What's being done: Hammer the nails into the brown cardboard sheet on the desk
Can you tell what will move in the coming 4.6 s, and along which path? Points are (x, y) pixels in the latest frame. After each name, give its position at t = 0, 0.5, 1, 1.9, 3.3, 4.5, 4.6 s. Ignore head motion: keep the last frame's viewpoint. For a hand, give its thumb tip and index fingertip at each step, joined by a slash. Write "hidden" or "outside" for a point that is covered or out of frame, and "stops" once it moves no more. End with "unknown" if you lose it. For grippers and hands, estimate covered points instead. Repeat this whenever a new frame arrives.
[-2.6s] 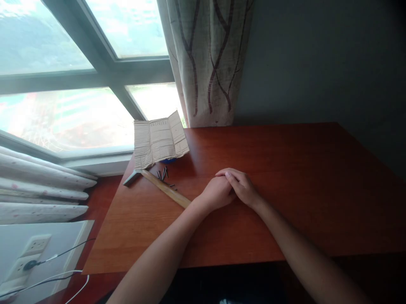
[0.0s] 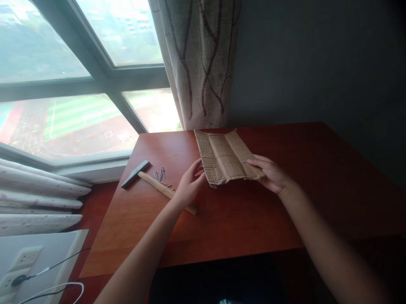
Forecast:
brown cardboard sheet: (226, 157) (228, 172) (226, 178) (227, 178) (219, 181) (223, 181) (223, 181)
left hand: (213, 173)/(211, 159) (210, 170)/(214, 167) (207, 169)/(211, 167) (194, 160)/(197, 161) (223, 186)/(223, 168) (172, 204)/(182, 197) (170, 204)/(180, 198)
right hand: (247, 162)/(243, 158) (248, 172)/(242, 168) (247, 179)/(241, 177) (250, 167)/(247, 169) (225, 179)/(217, 167) (227, 177)/(218, 168) (228, 176)/(219, 168)

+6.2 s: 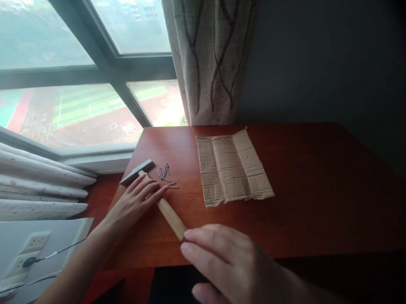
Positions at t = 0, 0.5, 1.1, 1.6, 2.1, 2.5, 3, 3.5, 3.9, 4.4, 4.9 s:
wooden-handled hammer: (160, 199) (142, 236) outside (376, 146) (351, 144) (351, 149) (356, 152) (353, 152) stops
left hand: (150, 197)/(167, 190) (177, 246)/(205, 231) (208, 246)/(224, 242) (158, 197)/(163, 189) (158, 187)/(157, 177) (168, 185)/(171, 181) (160, 185)/(166, 182) (165, 182)/(168, 182) (160, 178)/(163, 176) (161, 177)/(156, 183) (160, 181)/(157, 183)
right hand: (197, 283)/(182, 243) (202, 252)/(198, 238) (319, 224)/(326, 244) (304, 156)/(305, 177) (295, 153)/(296, 171) stops

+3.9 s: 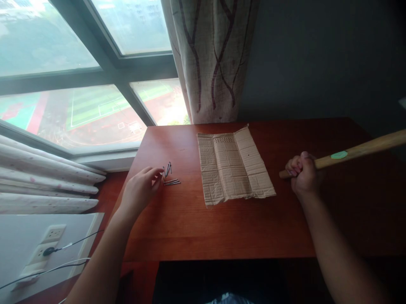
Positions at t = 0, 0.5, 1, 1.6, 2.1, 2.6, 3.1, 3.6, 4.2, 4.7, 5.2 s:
bunch of metal nails: (169, 175) (170, 174) (169, 174) (171, 174) (172, 174) (172, 174) (172, 174) (173, 178) (172, 182) (177, 174) (177, 167)
left hand: (162, 176)/(165, 174) (164, 175)/(159, 181) (162, 179)/(160, 181) (167, 177)/(164, 181) (167, 177)/(165, 179) (166, 177)/(165, 179) (167, 177)/(168, 179) (168, 180)/(168, 184) (167, 194)/(174, 186) (178, 180)/(177, 183) (179, 168)/(175, 169)

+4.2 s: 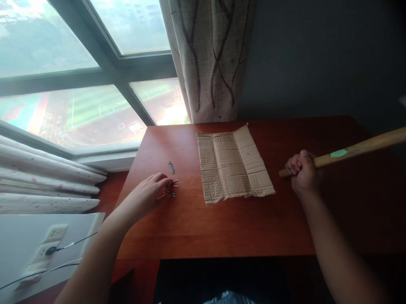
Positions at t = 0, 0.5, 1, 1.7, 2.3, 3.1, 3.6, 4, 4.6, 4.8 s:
bunch of metal nails: (172, 182) (177, 173) (177, 167) (179, 167) (184, 177) stops
left hand: (167, 194)/(174, 186) (177, 179)/(177, 182) (179, 168)/(175, 168) (177, 167)/(179, 167) (180, 190)/(184, 176) (176, 183)/(184, 178) (189, 197)/(187, 178) (174, 185)/(175, 175) (173, 184)/(174, 185) (174, 183)/(175, 184)

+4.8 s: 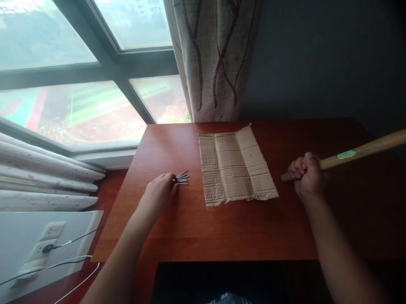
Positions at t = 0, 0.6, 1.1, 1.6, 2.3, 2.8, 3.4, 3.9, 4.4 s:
left hand: (174, 184)/(174, 184) (192, 170)/(193, 168) (188, 169)/(190, 164) (179, 183)/(181, 184) (180, 187)/(185, 188) (181, 183)/(182, 184) (174, 177)/(171, 178) (176, 181)/(175, 181) (165, 176)/(165, 176)

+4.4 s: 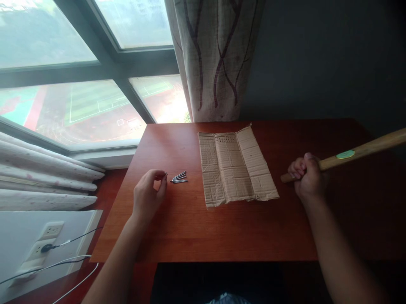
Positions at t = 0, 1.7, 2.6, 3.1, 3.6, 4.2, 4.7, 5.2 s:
brown cardboard sheet: (235, 166) (239, 192) (239, 194) (241, 194) (241, 194) (243, 194) (242, 195) (245, 203)
wooden-handled hammer: (365, 148) (289, 147) (283, 154) (284, 155) (290, 158) (287, 163) (286, 162) (287, 167)
single metal nail: (165, 176) (186, 180) (216, 165) (226, 160) (238, 152) (238, 153) (239, 154) (225, 147)
left hand: (165, 176)/(165, 176) (188, 183)/(187, 184) (217, 168)/(220, 166) (227, 164)/(229, 163) (238, 155)/(242, 155) (237, 155)/(240, 156) (238, 156)/(240, 157) (228, 148)/(226, 147)
right hand: (303, 154)/(305, 171) (266, 171)/(263, 171) (266, 184)/(282, 187) (277, 179)/(282, 191) (288, 184)/(284, 189) (284, 186)/(284, 196) (283, 194)/(282, 195) (279, 198)/(280, 197)

